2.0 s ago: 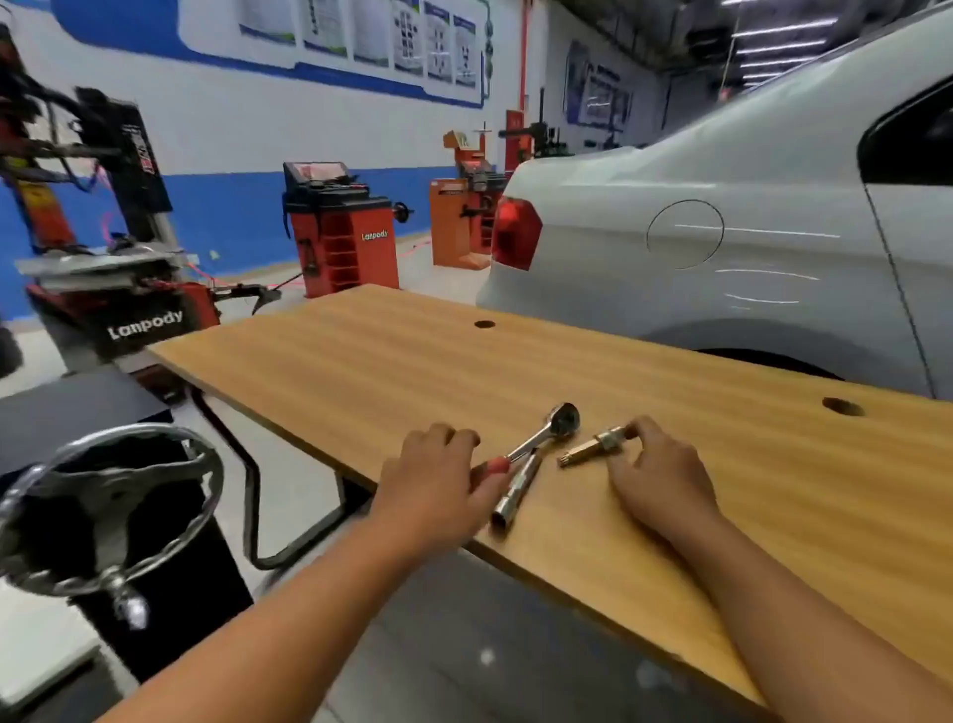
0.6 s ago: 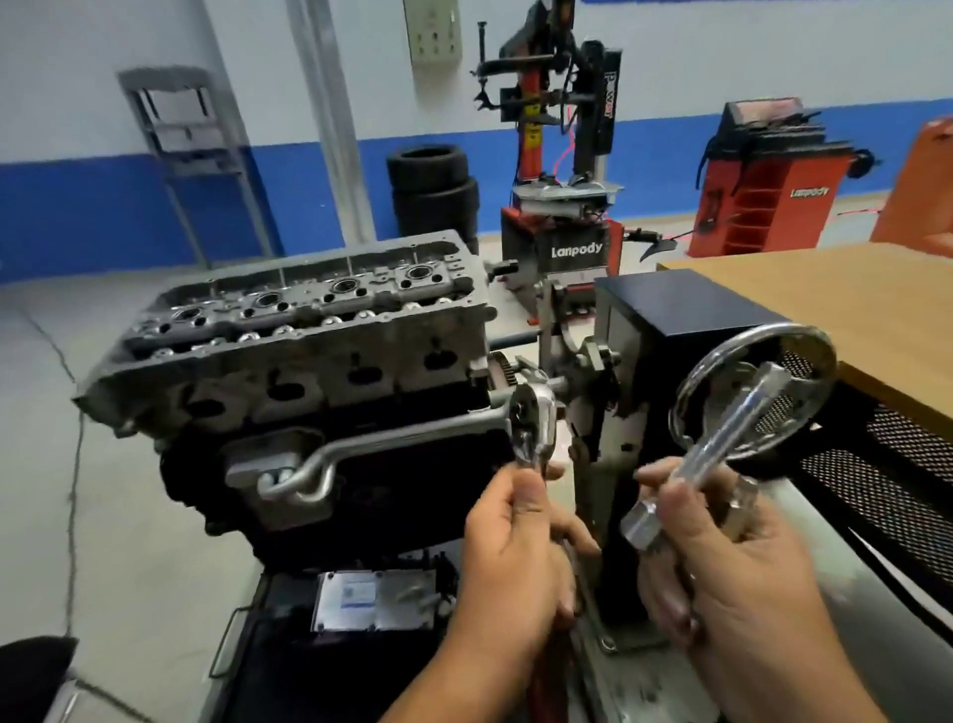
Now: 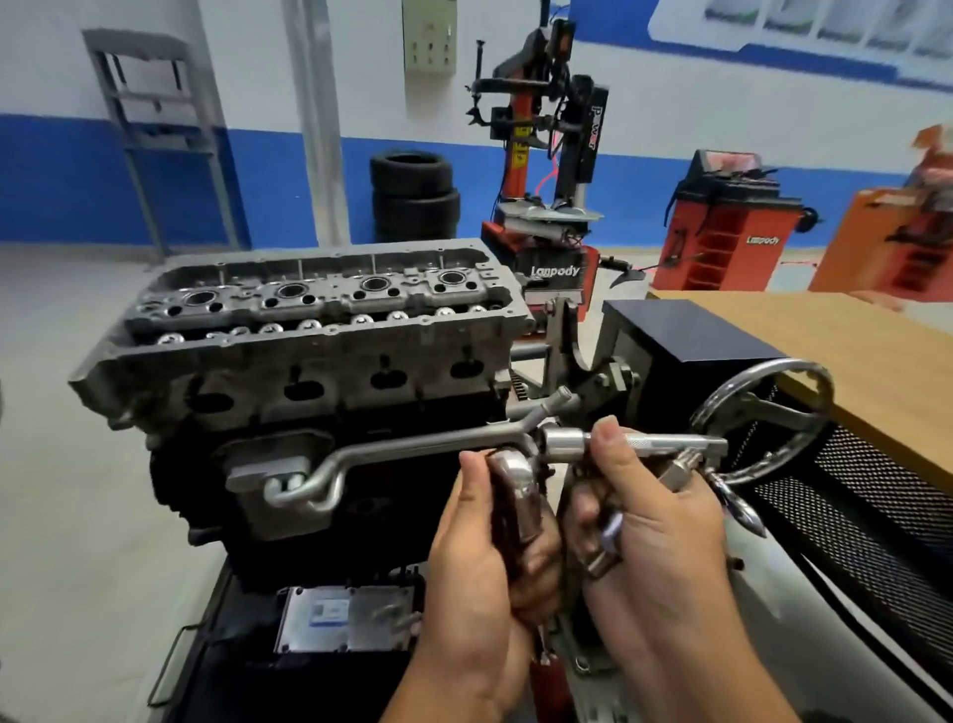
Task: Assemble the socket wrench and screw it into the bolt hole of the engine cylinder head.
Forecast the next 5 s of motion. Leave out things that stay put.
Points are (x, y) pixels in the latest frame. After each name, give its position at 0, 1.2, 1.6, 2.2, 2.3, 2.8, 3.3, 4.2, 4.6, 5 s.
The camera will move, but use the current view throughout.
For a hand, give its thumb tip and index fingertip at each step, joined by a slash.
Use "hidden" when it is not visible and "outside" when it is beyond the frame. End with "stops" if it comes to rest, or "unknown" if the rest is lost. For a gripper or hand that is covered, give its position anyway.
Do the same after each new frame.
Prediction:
ratchet wrench with red handle: (533, 589) hidden hidden (517, 604) (514, 605) (500, 637) (426, 588) (481, 577) (606, 384) (713, 98)
chrome extension bar: (633, 444) hidden hidden (567, 435) (559, 433) (542, 446) (509, 423) (461, 377) (560, 292) (567, 104)
short metal bit socket: (655, 499) hidden hidden (672, 352) (660, 358) (650, 363) (613, 354) (518, 288) (515, 260) (513, 241)

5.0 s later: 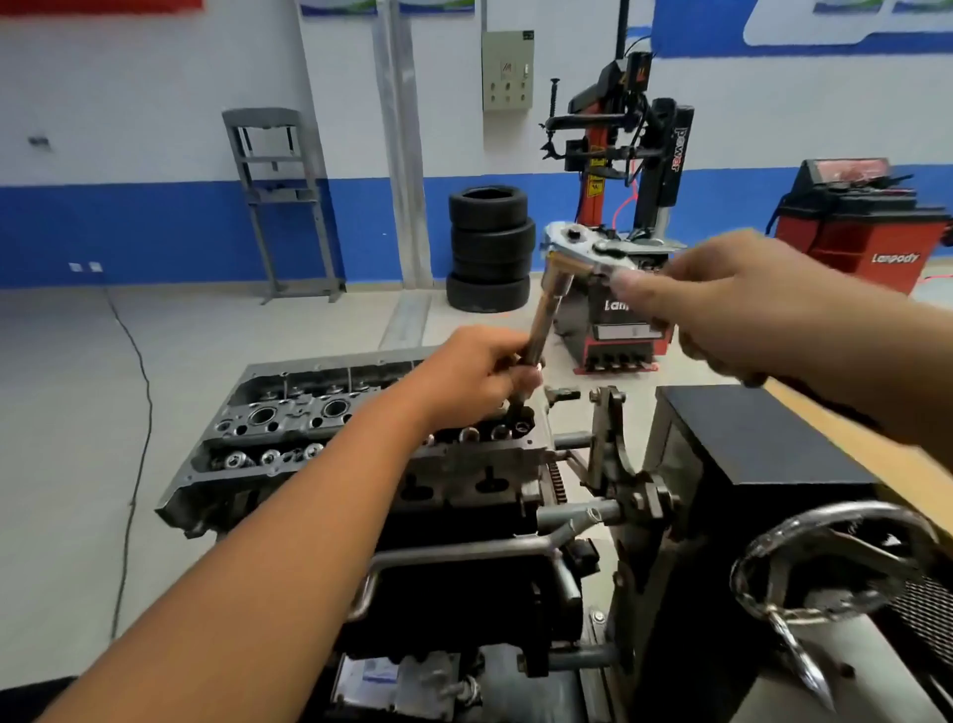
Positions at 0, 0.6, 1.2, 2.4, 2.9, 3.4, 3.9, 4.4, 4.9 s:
ratchet wrench with red handle: (700, 306) (652, 293) (605, 280) (624, 268) (609, 303) (606, 350) (621, 267) (612, 273) (735, 136)
chrome extension bar: (545, 316) (532, 281) (518, 312) (509, 307) (508, 309) (536, 317) (543, 303) (539, 309) (516, 307)
short metal bit socket: (518, 395) (515, 374) (514, 382) (504, 379) (502, 377) (516, 394) (523, 386) (519, 392) (515, 398)
left hand: (529, 375)/(535, 375) (524, 343)/(527, 337) (546, 334)/(551, 317) (555, 278)/(543, 302) (534, 307)/(542, 312) (551, 332)/(555, 312) (550, 336)/(553, 305) (562, 342)/(548, 320) (531, 351)/(520, 331)

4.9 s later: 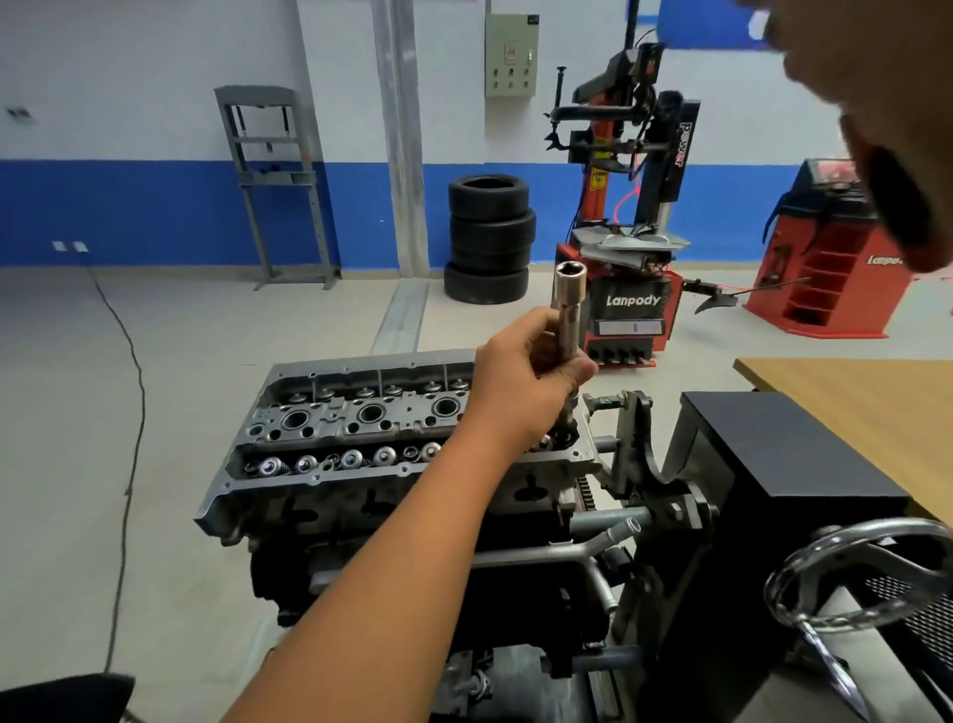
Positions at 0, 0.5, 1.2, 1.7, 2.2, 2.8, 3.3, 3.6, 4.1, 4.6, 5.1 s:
ratchet wrench with red handle: (879, 171) (501, 351) (457, 415) (451, 405) (427, 435) stops
chrome extension bar: (569, 321) (573, 327) (575, 311) (593, 318) (563, 314) (583, 304) (579, 307) (594, 305) (579, 308) (578, 300) (577, 301)
short metal bit socket: (566, 414) (565, 411) (564, 406) (573, 414) (563, 402) (573, 396) (570, 404) (569, 398) (567, 387) stops
left hand: (581, 365)/(576, 346) (573, 374)/(580, 360) (479, 416)/(442, 369) (400, 413)/(418, 381) (553, 348)/(574, 343) (568, 345)/(587, 331) (584, 355)/(579, 344) (573, 367)/(599, 356) (571, 385)/(591, 361) (564, 377)/(577, 361) (570, 380)/(580, 360)
right hand: (636, 84)/(633, 100) (459, 370)/(434, 337) (572, 326)/(551, 334) (595, 340)/(573, 350) (569, 347)/(538, 354) (576, 361)/(573, 354) (593, 346)/(580, 354) (582, 326)/(564, 342) (594, 333)/(549, 343) (593, 326)/(551, 338) (577, 340)/(555, 342)

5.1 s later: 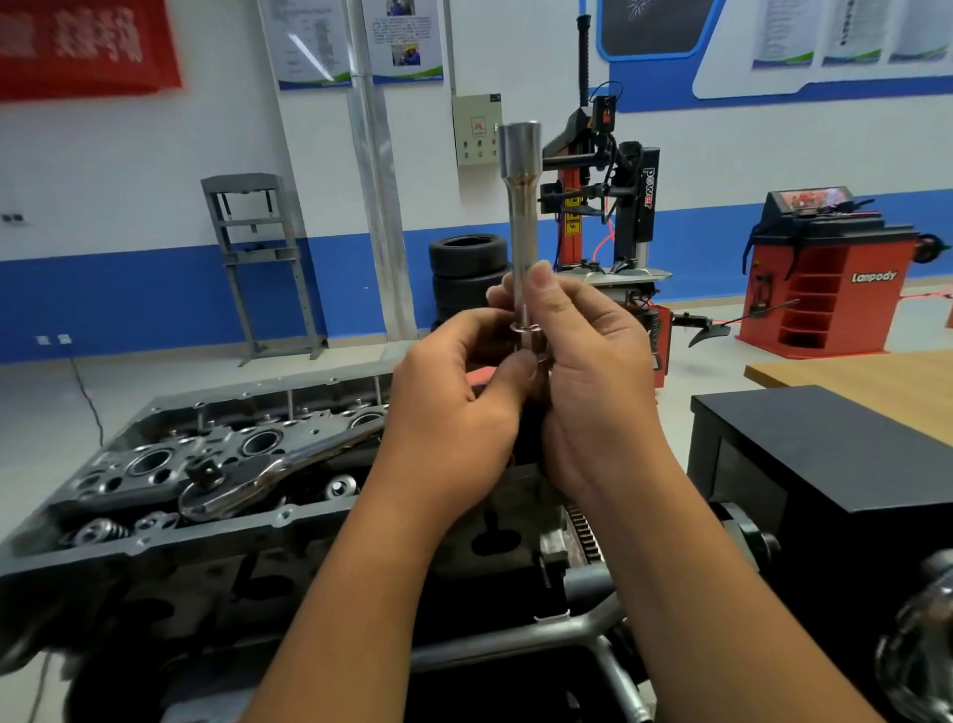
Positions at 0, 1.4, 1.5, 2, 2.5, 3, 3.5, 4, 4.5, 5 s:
chrome extension bar: (523, 227) (518, 228) (513, 229) (522, 223) (536, 220) (538, 219) (537, 219) (544, 220) (542, 215) (521, 213)
left hand: (532, 355)/(542, 320) (541, 361)/(535, 331) (535, 362)/(539, 332) (533, 364)/(544, 329) (537, 355)/(561, 316) (546, 361)/(576, 329) (547, 364)/(562, 330) (548, 372)/(565, 322) (548, 362)/(571, 311) (539, 353)/(563, 280)
right hand: (526, 277)/(502, 295) (520, 275)/(523, 285) (501, 286)/(521, 297) (509, 281)/(519, 297) (540, 266)/(518, 301) (563, 257)/(500, 304) (544, 262)/(508, 295) (527, 276)/(521, 300) (533, 278)/(526, 297) (541, 273)/(522, 295)

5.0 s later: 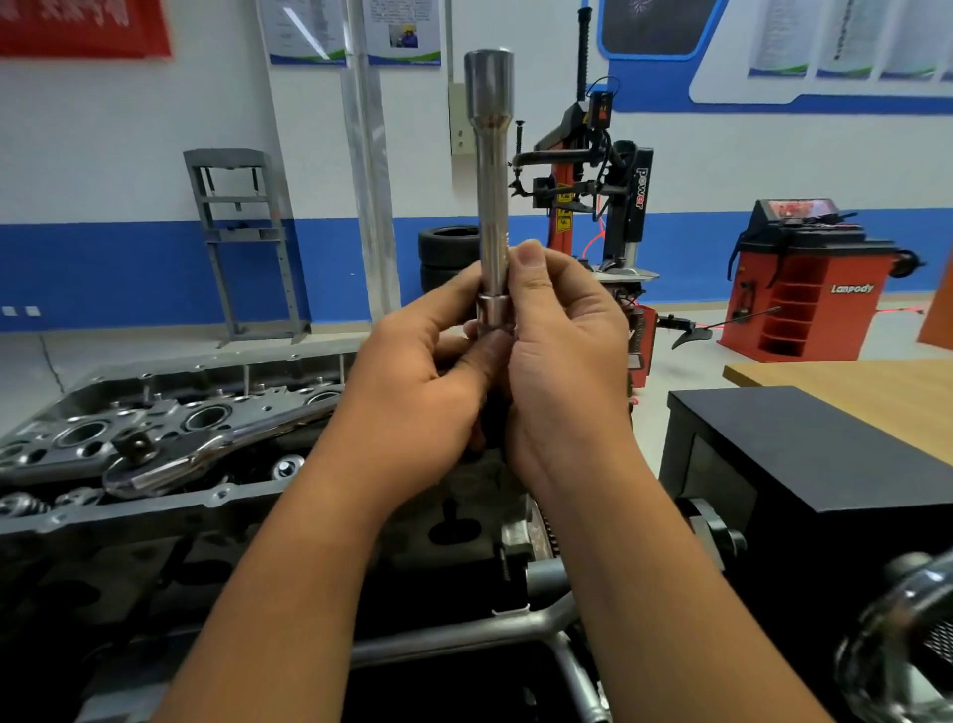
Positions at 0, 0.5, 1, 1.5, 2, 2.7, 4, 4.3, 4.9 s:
chrome extension bar: (493, 176) (504, 176) (503, 179) (517, 186) (480, 185) (498, 180) (502, 181) (493, 182) (491, 181)
left hand: (507, 331)/(534, 251) (510, 335)/(532, 272) (514, 344)/(527, 301) (512, 366)/(524, 317) (508, 346)/(515, 305) (500, 327)/(527, 307) (505, 326)/(524, 304) (505, 329)/(512, 310) (491, 328)/(508, 298)
right hand: (513, 245)/(491, 267) (504, 241)/(476, 271) (490, 244)/(482, 270) (478, 250)/(487, 271) (455, 264)/(481, 286) (495, 244)/(469, 294) (499, 246)/(475, 280) (484, 250)/(485, 282) (490, 252)/(467, 282)

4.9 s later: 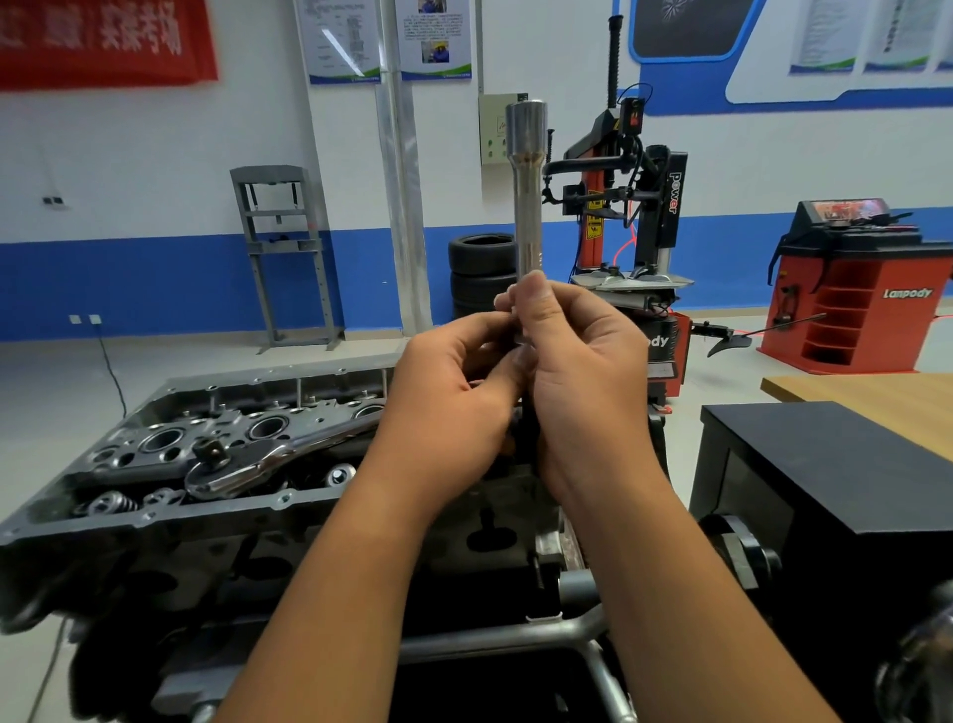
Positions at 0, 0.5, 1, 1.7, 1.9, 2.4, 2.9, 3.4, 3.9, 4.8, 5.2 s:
chrome extension bar: (527, 215) (528, 214) (544, 212) (532, 207) (551, 209) (550, 209) (543, 208) (538, 204) (536, 208) stops
left hand: (527, 349)/(542, 321) (527, 349)/(544, 317) (536, 351)/(558, 320) (541, 355)/(554, 324) (547, 362)/(555, 333) (547, 359)/(554, 329) (538, 351)/(552, 326) (536, 355)/(547, 327) (539, 357)/(543, 329) (537, 373)/(545, 326) (536, 375)/(550, 326)
right hand: (526, 279)/(504, 306) (524, 286)/(514, 309) (532, 277)/(524, 309) (546, 271)/(509, 317) (525, 276)/(527, 301) (523, 276)/(531, 300) (528, 279)/(526, 300) (522, 280)/(529, 300) (524, 279)/(522, 305) (516, 278)/(530, 301) (525, 272)/(525, 296)

